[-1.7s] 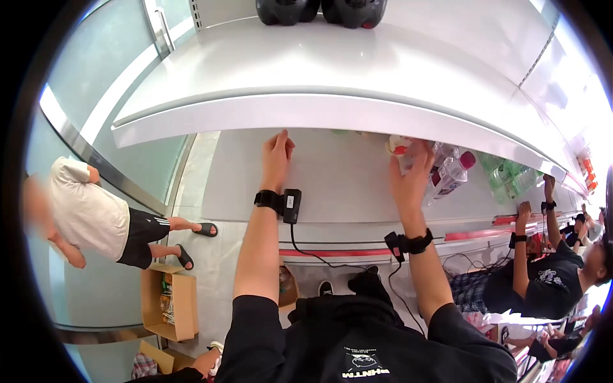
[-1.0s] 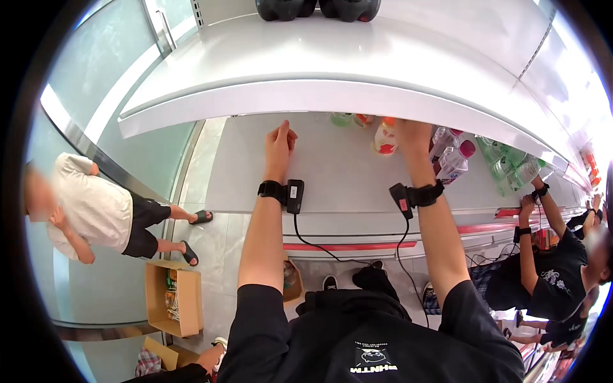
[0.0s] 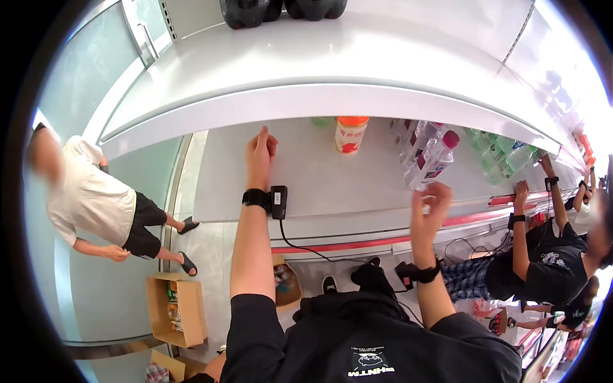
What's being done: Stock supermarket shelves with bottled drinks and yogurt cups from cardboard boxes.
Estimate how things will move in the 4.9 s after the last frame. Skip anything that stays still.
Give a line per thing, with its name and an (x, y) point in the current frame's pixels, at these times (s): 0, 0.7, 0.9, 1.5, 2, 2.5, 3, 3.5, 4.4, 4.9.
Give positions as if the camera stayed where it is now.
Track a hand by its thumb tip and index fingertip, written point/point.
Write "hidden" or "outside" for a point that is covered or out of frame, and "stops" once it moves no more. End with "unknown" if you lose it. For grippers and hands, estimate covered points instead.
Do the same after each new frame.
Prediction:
pink-capped clear water bottle: (433, 161) (411, 155) (403, 146) hidden hidden hidden hidden hidden hidden hidden
pink-capped clear water bottle: (421, 144) (421, 144) (421, 144) (421, 144) (421, 144) (421, 144) (421, 144) (421, 144) (403, 143) (384, 136)
right hand: (412, 189)/(429, 176) (393, 170)/(411, 168) (386, 158)/(406, 155) (366, 120)/(381, 117) (369, 113)/(371, 105) (367, 110)/(369, 104) (365, 113)/(371, 103) (385, 158)/(393, 148) (388, 156)/(408, 151) (374, 149)/(391, 141)

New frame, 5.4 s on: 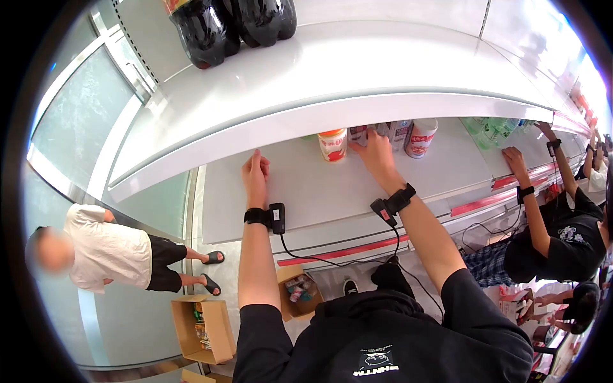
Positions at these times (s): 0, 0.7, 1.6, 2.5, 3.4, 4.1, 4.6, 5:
pink-capped clear water bottle: (399, 133) (399, 133) (399, 133) (392, 135) (363, 141) (360, 135) (364, 133) (364, 129)
left hand: (257, 148)/(267, 163) (256, 148)/(267, 162) (257, 148)/(267, 162) (258, 148)/(270, 161) (364, 159)/(352, 154) (355, 151)/(349, 150) (359, 149)/(351, 151) (368, 191)/(362, 163)
right hand: (352, 141)/(367, 135) (352, 136)/(363, 128) (381, 151)/(384, 143) (384, 130)/(407, 110) (372, 156)/(377, 148) (370, 150)/(379, 138) (369, 147)/(375, 135) (379, 181)/(352, 175)

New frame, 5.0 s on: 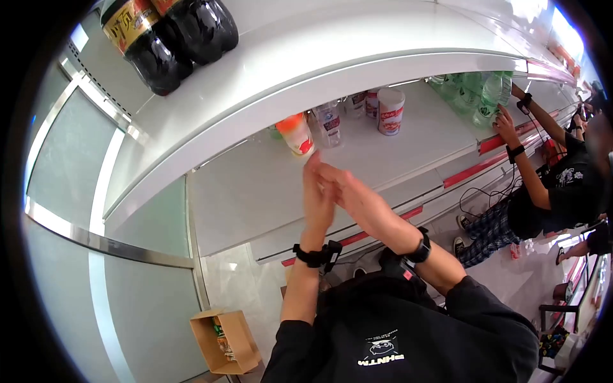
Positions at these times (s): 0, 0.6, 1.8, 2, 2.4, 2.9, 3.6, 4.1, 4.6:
pink-capped clear water bottle: (329, 124) (329, 124) (329, 124) (329, 124) (329, 124) (329, 124) (329, 124) (326, 110) (322, 110)
pink-capped clear water bottle: (355, 104) (355, 104) (346, 104) (345, 104) (348, 105) (348, 105) (348, 105) (348, 105) (340, 101)
left hand: (335, 178)/(327, 152) (263, 194)/(274, 195) (271, 192)/(275, 206) (273, 191)/(275, 205) (275, 190)/(277, 203) (271, 192)/(275, 204) (333, 113)/(330, 118) (342, 105)/(309, 84) (341, 123)/(305, 100)
right hand: (343, 166)/(319, 165) (363, 107)/(367, 87) (333, 91)/(347, 69) (338, 94)/(347, 69) (352, 63)/(358, 48) (355, 62)/(360, 48) (351, 70)/(352, 58) (335, 86)/(334, 72) (341, 100)/(340, 65)

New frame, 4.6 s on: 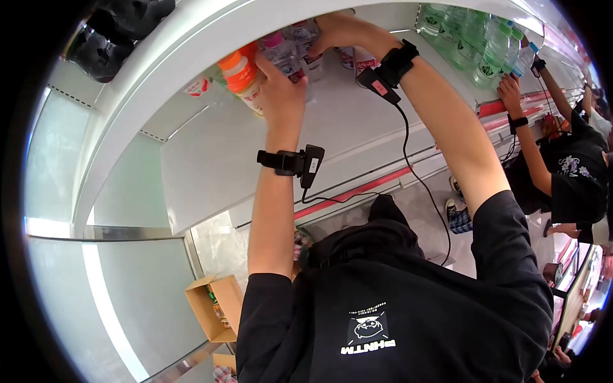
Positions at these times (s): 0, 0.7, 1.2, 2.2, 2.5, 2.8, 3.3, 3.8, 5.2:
pink-capped clear water bottle: (285, 62) (290, 65) (293, 64) (292, 66) (291, 64) (291, 64) (296, 70) stops
left hand: (308, 76)/(262, 52) (306, 86)/(269, 69) (311, 92)/(277, 78) (312, 87)/(281, 79) (313, 86)/(282, 79) (312, 86)/(279, 74) (317, 127)/(287, 99) (257, 154)/(268, 100) (223, 136)/(234, 152)
right hand: (310, 49)/(310, 10) (311, 54)/(314, 26) (306, 47)/(312, 21) (308, 43)/(312, 33) (309, 42)/(310, 30) (317, 43)/(311, 11) (341, 69)/(347, 66) (289, 177)/(274, 124) (347, 79)/(345, 97)

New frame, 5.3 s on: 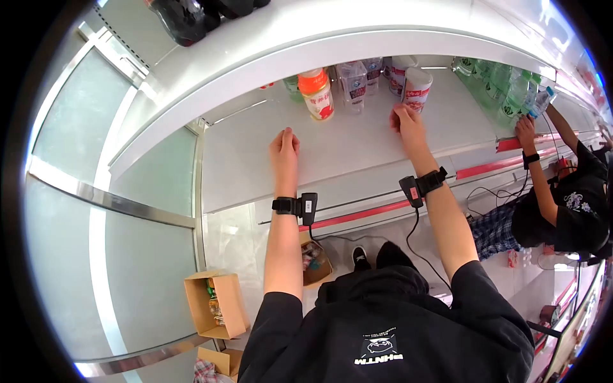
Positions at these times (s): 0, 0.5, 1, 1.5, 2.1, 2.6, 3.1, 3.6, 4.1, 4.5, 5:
pink-capped clear water bottle: hidden hidden hidden hidden (299, 252) (298, 256) (289, 293) (370, 199) (421, 99) (388, 89) (386, 87)
left hand: (288, 125)/(295, 143) (279, 257)/(290, 267) (296, 300)/(303, 302) (308, 293)/(314, 296) (310, 265)/(312, 263) (311, 277)/(313, 277) (309, 298)/(295, 282) (382, 234)/(374, 206) (370, 126)/(364, 119) (330, 122)/(347, 127) (337, 121)/(350, 128)
right hand: (397, 102)/(393, 116) (431, 208)/(427, 218) (420, 250)/(417, 255) (331, 260)/(332, 264) (313, 253)/(309, 245) (309, 259)/(313, 253) (304, 293)/(292, 278) (381, 234)/(384, 203) (412, 122)/(412, 102) (386, 107)/(389, 86) (385, 100)/(386, 85)

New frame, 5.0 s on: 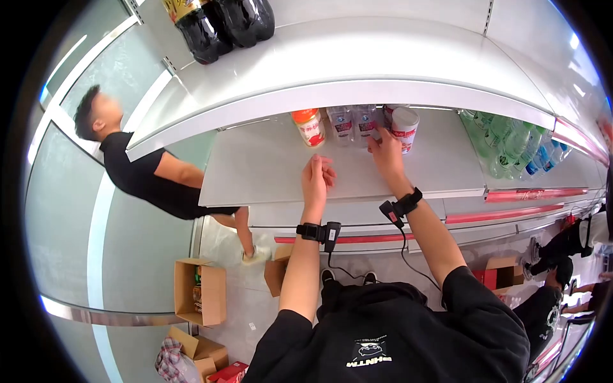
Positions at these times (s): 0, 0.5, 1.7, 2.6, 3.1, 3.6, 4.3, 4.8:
left hand: (315, 152)/(330, 159) (341, 145)/(331, 139) (343, 141)/(332, 133) (341, 140)/(331, 133) (325, 134)/(329, 138) (312, 161)/(320, 174) (262, 268)/(271, 273) (282, 292)/(287, 293)
right hand: (369, 137)/(374, 122) (364, 137)/(375, 123) (360, 137)/(376, 114) (361, 139)/(373, 118) (378, 139)/(377, 145) (375, 145)/(377, 159) (387, 151)/(384, 163) (361, 282)/(364, 289)

